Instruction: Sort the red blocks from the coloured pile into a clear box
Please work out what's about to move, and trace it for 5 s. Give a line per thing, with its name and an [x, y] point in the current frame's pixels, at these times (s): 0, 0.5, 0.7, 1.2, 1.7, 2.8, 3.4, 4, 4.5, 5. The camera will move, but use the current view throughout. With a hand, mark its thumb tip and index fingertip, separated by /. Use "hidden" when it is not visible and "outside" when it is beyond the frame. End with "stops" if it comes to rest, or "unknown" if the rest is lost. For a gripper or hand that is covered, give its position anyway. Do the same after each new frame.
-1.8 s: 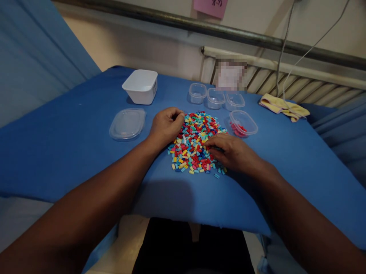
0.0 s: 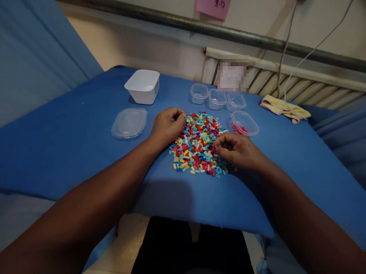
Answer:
small red block: [216, 148] [241, 128] [247, 123] hidden hidden hidden hidden hidden hidden hidden
small red block: hidden hidden hidden hidden hidden [234, 138] [250, 123] hidden hidden hidden
right hand: [217, 152]/[214, 150] [241, 132]/[239, 129] [247, 128]/[244, 123] [220, 154]/[215, 154] [219, 165]/[211, 161] [239, 145]/[233, 140] [254, 127]/[249, 124] [229, 149]/[223, 149] [216, 152]/[214, 155] [217, 150]/[215, 151]

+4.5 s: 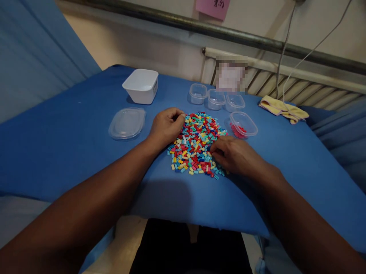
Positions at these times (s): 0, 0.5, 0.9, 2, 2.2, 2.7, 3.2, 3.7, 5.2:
small red block: hidden [212, 148] [244, 121] hidden hidden hidden hidden hidden hidden
small red block: hidden hidden hidden hidden hidden hidden [216, 150] [240, 125] hidden
right hand: [215, 153]/[213, 156] [216, 150]/[214, 152] [248, 125]/[246, 123] [219, 147]/[215, 150] [221, 151]/[219, 153] [219, 155]/[217, 156] [220, 152]/[216, 154] [240, 132]/[236, 128] [211, 164]/[207, 164]

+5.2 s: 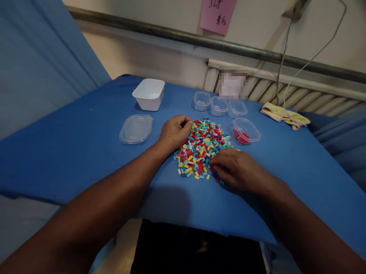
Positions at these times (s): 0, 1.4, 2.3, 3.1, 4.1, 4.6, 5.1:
small red block: hidden hidden hidden [225, 151] [248, 130] hidden hidden
right hand: [216, 168]/[212, 168] [216, 176]/[213, 180] [238, 152]/[234, 151] [228, 155]/[224, 155] [249, 134]/[246, 130] [240, 160]/[229, 162] [239, 160]/[237, 159]

